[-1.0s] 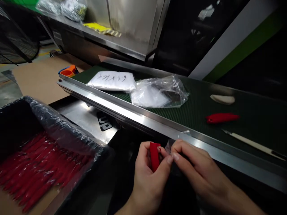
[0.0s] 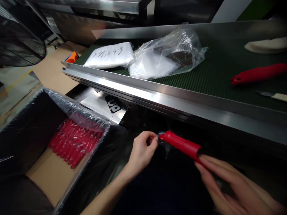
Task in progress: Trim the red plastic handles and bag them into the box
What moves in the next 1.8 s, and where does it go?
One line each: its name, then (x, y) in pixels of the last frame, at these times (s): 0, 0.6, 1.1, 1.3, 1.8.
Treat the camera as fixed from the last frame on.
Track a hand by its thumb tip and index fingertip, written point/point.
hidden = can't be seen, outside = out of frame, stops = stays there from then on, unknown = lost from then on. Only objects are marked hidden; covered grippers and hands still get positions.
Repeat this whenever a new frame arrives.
red plastic handle: (182, 145) (167, 153) (166, 147) (162, 152) (153, 155)
small clear plastic bag: (162, 143) (153, 141) (152, 139) (150, 142) (148, 142)
left hand: (156, 138)/(158, 139) (154, 144)/(158, 144) (155, 146)/(156, 148) (150, 142)/(151, 145) (145, 144)/(144, 145)
right hand: (199, 174)/(197, 162) (180, 171)/(174, 167) (179, 163)/(177, 158) (176, 171)/(168, 166) (166, 169)/(159, 168)

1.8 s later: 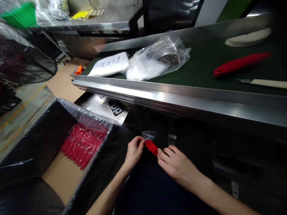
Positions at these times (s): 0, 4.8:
red plastic handle: (241, 63) (148, 131)
left hand: (146, 139)/(146, 141) (144, 130)/(138, 123)
right hand: (164, 159)/(159, 160) (150, 69)/(156, 78)

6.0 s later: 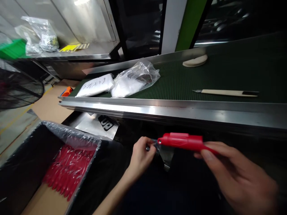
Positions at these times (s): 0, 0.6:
red plastic handle: (186, 142) (154, 152)
small clear plastic bag: (161, 152) (147, 148)
left hand: (152, 146)/(154, 144) (148, 144)/(147, 148)
right hand: (198, 155)/(196, 149) (168, 168)/(159, 162)

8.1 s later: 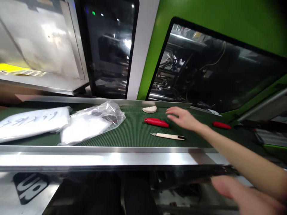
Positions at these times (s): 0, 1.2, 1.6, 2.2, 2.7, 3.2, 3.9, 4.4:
red plastic handle: (222, 125) (152, 135) (135, 119) (138, 119) (134, 112) outside outside outside
cream-handled trimming knife: (169, 136) (169, 136) (169, 136) (169, 136) (165, 131) (172, 198) outside outside
right hand: (169, 118)/(168, 114) (171, 138)/(171, 132) (164, 202)/(156, 183) unknown

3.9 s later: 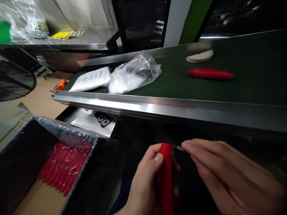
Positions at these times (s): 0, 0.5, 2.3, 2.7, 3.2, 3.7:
red plastic handle: (166, 178) (165, 180) (156, 164) (163, 180) (168, 183) (165, 185)
cream-handled trimming knife: (186, 149) (181, 150) (199, 162) (208, 159) (221, 147) (209, 163)
left hand: (160, 152)/(172, 152) (160, 156)/(172, 154) (163, 144)/(161, 137) (181, 172)/(171, 159) (186, 190)/(177, 168) (171, 171)/(179, 165)
right hand: (204, 161)/(185, 149) (197, 162)/(179, 150) (208, 177)/(196, 171) (201, 167)/(183, 155) (210, 155)/(199, 141) (204, 172)/(186, 160)

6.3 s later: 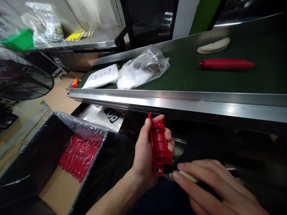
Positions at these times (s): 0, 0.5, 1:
red plastic handle: (160, 144) (196, 49) (188, 57)
red plastic handle: (226, 64) (226, 64) (235, 58)
cream-handled trimming knife: (192, 177) (206, 149) (205, 148)
left hand: (149, 119)/(165, 117) (198, 58)/(190, 51) (226, 61)/(249, 45)
right hand: (198, 185)/(176, 178) (198, 150)/(187, 142) (199, 148)/(186, 142)

